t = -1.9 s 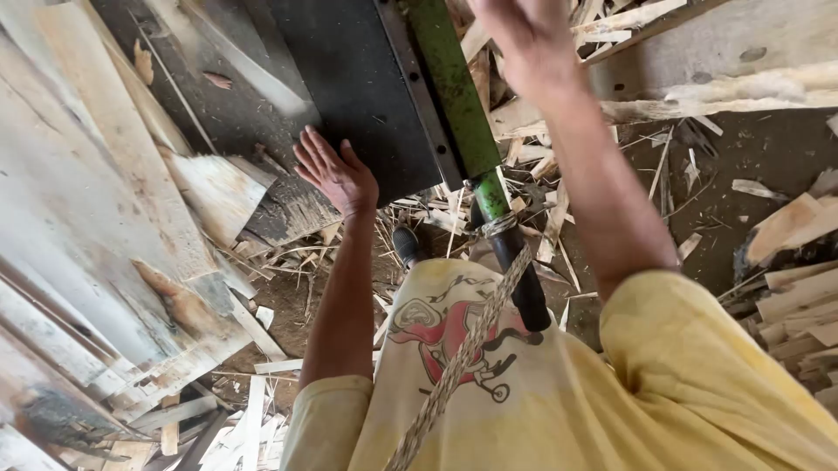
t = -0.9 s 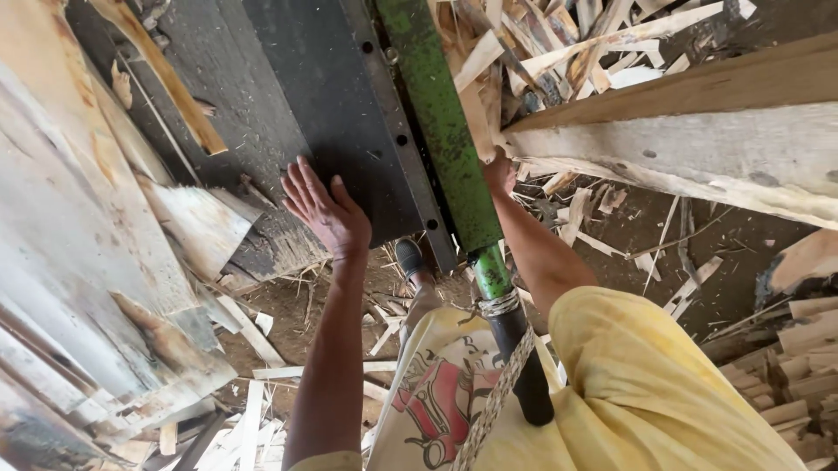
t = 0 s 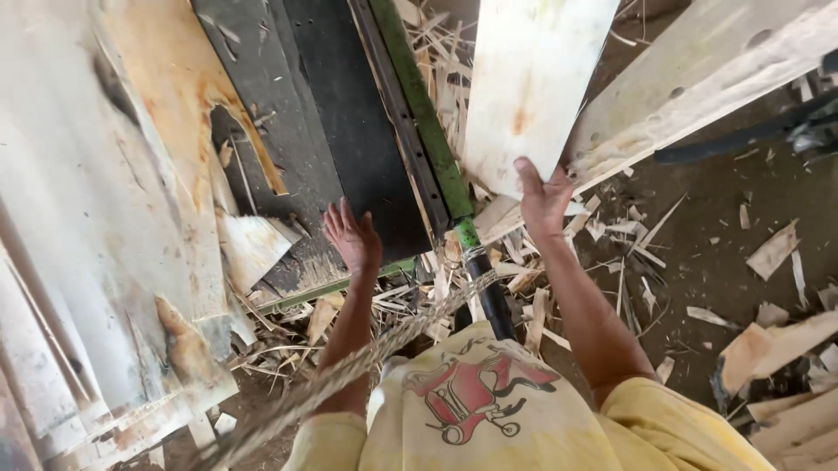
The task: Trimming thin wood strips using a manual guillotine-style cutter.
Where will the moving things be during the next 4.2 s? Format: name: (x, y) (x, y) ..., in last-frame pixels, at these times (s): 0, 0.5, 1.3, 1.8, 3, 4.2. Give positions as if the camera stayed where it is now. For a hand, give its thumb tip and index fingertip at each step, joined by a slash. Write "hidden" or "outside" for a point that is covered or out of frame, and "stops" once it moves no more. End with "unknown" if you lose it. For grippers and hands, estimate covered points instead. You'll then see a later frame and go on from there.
green cutter blade lever with black handle: (426, 124) (426, 124) (443, 192) (442, 196) (452, 185) (441, 175)
pale rectangular veneer piece: (534, 85) (373, 123) (393, 184) (397, 183) (370, 201) (331, 207)
left hand: (366, 212)/(341, 198) (352, 185)/(350, 190) (389, 207)/(380, 207) (396, 198)/(383, 198) (329, 218)/(338, 216) (318, 248)/(318, 234)
right hand: (517, 162)/(521, 164) (420, 173)/(445, 129) (470, 314)/(470, 265) (466, 315)/(473, 267) (459, 306)/(469, 266) (461, 300)/(474, 279)

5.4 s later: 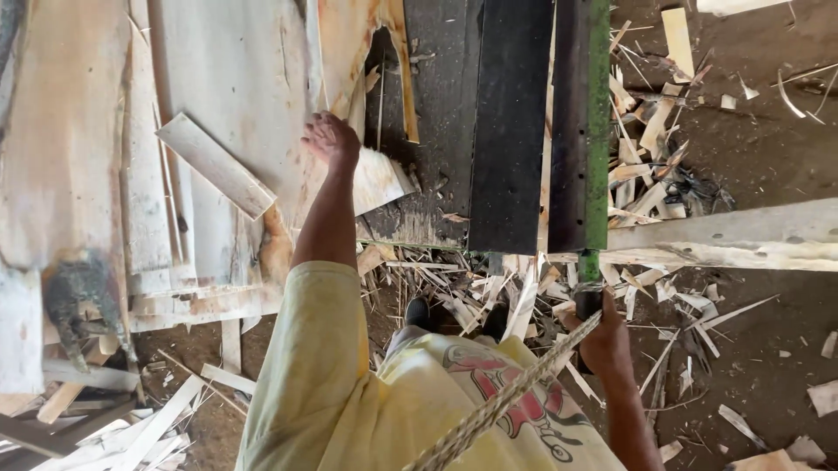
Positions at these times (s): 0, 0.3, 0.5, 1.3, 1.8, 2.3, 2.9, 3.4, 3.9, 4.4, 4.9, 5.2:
green cutter blade lever with black handle: (592, 137) (588, 137) (590, 137) (595, 188) (615, 193) (613, 187) (610, 190) (600, 191) (584, 194) (583, 192) (569, 188) (571, 184)
large forked orange-stained veneer sheet: (351, 46) (353, 42) (364, 35) (449, 147) (490, 150) (465, 134) (465, 131) (492, 142) (501, 147) (507, 145) (469, 138) (454, 130)
left hand: (345, 120)/(326, 116) (342, 117)/(329, 112) (357, 88)/(358, 94) (440, 254)/(414, 240) (473, 239)/(471, 218) (433, 187)/(425, 183) (451, 164)/(448, 165) (468, 163)/(464, 159) (474, 147)/(469, 141) (478, 144)/(476, 139) (439, 158)/(432, 150) (453, 149)/(416, 128)
right hand: (561, 314)/(584, 297) (565, 315)/(582, 300) (563, 315)/(582, 294) (568, 321)/(586, 286) (590, 342)/(596, 302) (587, 339)/(598, 305) (585, 348)/(603, 297) (577, 336)/(603, 292) (561, 329)/(589, 295) (564, 323)/(577, 294) (550, 324)/(566, 301) (556, 324)/(568, 303)

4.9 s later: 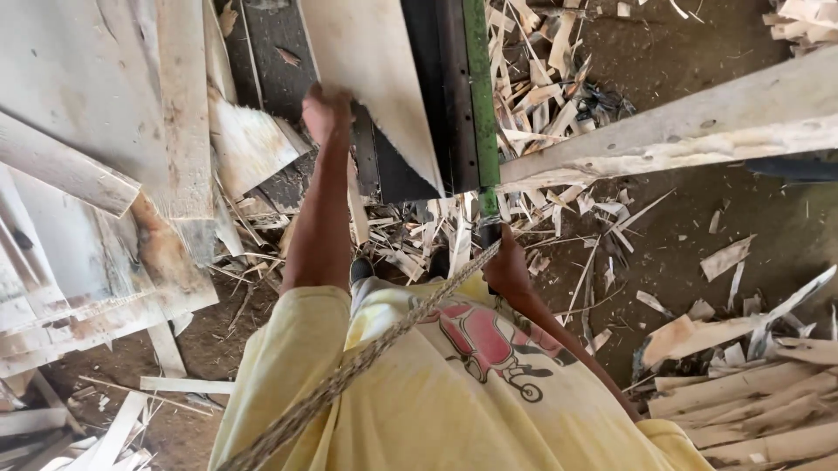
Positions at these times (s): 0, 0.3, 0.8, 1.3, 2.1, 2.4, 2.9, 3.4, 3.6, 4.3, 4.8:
green cutter blade lever with black handle: (477, 105) (477, 99) (487, 111) (493, 102) (497, 37) (497, 37) (497, 37) (497, 37) (497, 37) (498, 76) (484, 89)
large forked orange-stained veneer sheet: (367, 65) (345, 57) (316, 40) (313, 20) (293, 50) (291, 48) (298, 42) (332, 37) (332, 51) (411, 56) (415, 77)
narrow pale stained veneer strip: hidden hidden (515, 102) (515, 102) (451, 96) (448, 106) (467, 99) outside outside (193, 94) (193, 94)
left hand: (338, 94)/(329, 85) (349, 79)/(299, 58) (372, 75)/(357, 61) (303, 91)/(298, 93) (300, 132)/(275, 122) (302, 129)/(276, 119) (301, 134)/(284, 123) (327, 126)/(308, 109) (335, 132)/(322, 120) (395, 129)/(389, 114) (408, 109)/(379, 71)
right hand: (482, 252)/(494, 227) (486, 251)/(495, 228) (481, 241)/(496, 221) (481, 244)/(492, 224) (445, 137)/(468, 133) (450, 139)/(473, 153) (461, 138)/(462, 143) (587, 79)/(587, 78) (578, 22)/(582, 21) (525, 244)/(508, 202) (489, 249)/(512, 185)

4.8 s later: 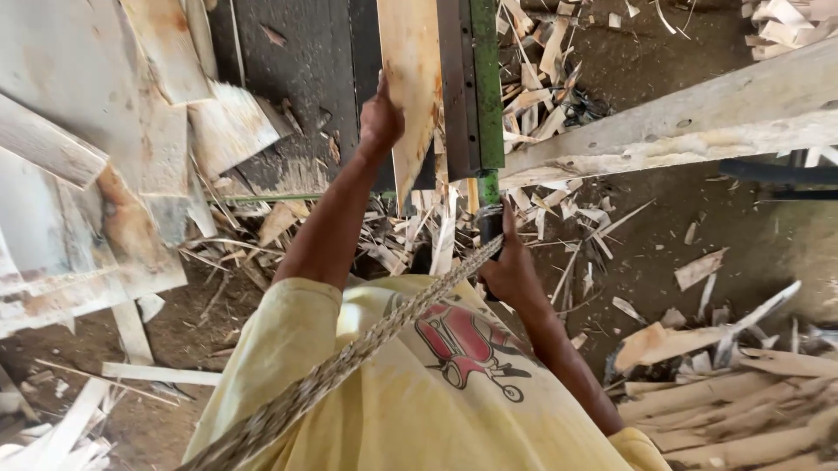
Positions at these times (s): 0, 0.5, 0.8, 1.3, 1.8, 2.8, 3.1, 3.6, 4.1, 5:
green cutter blade lever with black handle: (483, 94) (472, 115) (467, 118) (475, 113) (469, 100) (499, 119) (449, 118) (475, 114) outside outside
large forked orange-stained veneer sheet: (411, 79) (418, 98) (417, 99) (422, 97) (394, 84) (290, 78) (275, 84) (132, 96) (104, 98) (104, 98)
small forked orange veneer strip: hidden hidden hidden hidden hidden hidden hidden (485, 89) (443, 109) (461, 46)
left hand: (402, 112)/(375, 70) (411, 98)/(389, 57) (409, 100)/(390, 59) (410, 95)/(390, 55) (391, 91)/(380, 73) (368, 94)/(369, 94) (358, 92)/(360, 94) (209, 107)/(189, 102) (352, 122)/(318, 102) (362, 124)/(326, 105)
right hand: (482, 261)/(509, 196) (462, 261)/(491, 205) (464, 263)/(484, 206) (468, 255)/(496, 212) (470, 257)/(488, 200) (489, 253)/(520, 188) (447, 243)/(474, 201) (455, 239)/(486, 191) (428, 200)/(434, 193) (448, 148)/(452, 146)

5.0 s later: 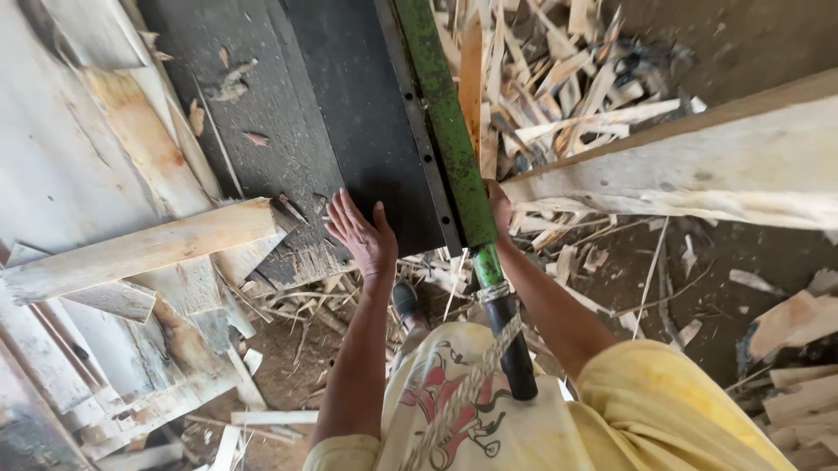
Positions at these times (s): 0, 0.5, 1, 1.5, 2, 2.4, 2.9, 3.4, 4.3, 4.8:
green cutter blade lever with black handle: (445, 131) (445, 131) (445, 131) (462, 185) (450, 172) (452, 174) (455, 170) (462, 153) (468, 175) (491, 184)
small forked orange veneer strip: (471, 79) outside (283, 3) (386, 122) (404, 118) (412, 125) (414, 122) (418, 119) (340, 144) (363, 155)
left hand: (377, 202)/(339, 192) (351, 161)/(323, 131) (226, 52)/(211, 13) (381, 181)/(371, 163) (396, 165)/(371, 132) (396, 158)/(381, 122) (396, 161)/(380, 126) (401, 150)/(381, 119) (305, 161)/(310, 165) (357, 178)/(356, 177)
right hand: (477, 189)/(482, 183) (546, 163)/(549, 146) (436, 218)/(435, 182) (504, 361)/(502, 300) (480, 335)/(507, 270) (491, 337)/(506, 273) (489, 327)/(508, 267) (488, 296)/(492, 261) (488, 330)/(505, 289) (509, 342)/(506, 318)

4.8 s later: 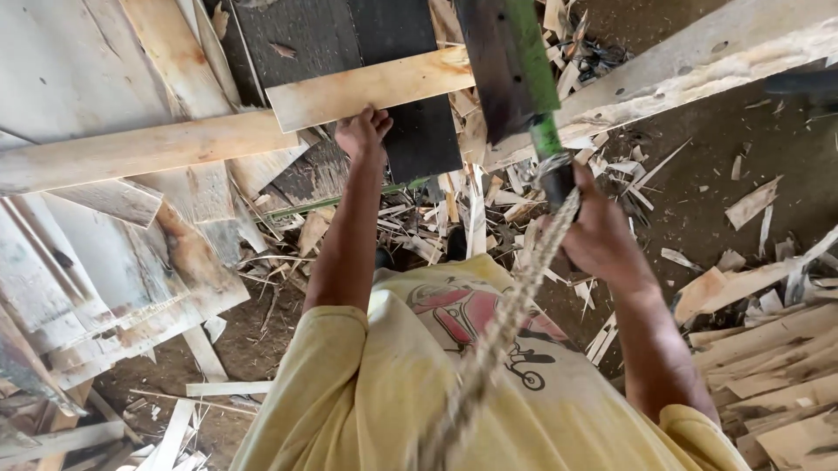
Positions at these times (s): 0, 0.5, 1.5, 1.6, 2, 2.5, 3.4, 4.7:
green cutter blade lever with black handle: (524, 68) (467, 77) outside stops
pale rectangular veneer piece: (98, 196) (98, 196) (98, 196) (98, 196) (98, 196) (98, 196) (98, 196) (57, 212)
large forked orange-stained veneer sheet: (147, 149) (147, 149) (147, 149) (147, 149) (147, 149) (31, 143) outside hidden
small forked orange veneer strip: (371, 89) (351, 97) (238, 248) (202, 226) (176, 132) (167, 121) outside hidden
left hand: (367, 107)/(365, 107) (360, 107)/(360, 111) (241, 277)/(242, 262) (210, 284)/(206, 268) (164, 254)/(167, 239) (179, 194)/(186, 183) (4, 410)/(24, 394) (108, 267)/(81, 259)
right hand: (545, 202)/(538, 188) (490, 203)/(501, 184) (323, 271)/(322, 248) (292, 237)/(292, 214) (240, 142)/(228, 94) (235, 136)/(220, 84) (99, 332)/(89, 307) (129, 228)/(134, 213)

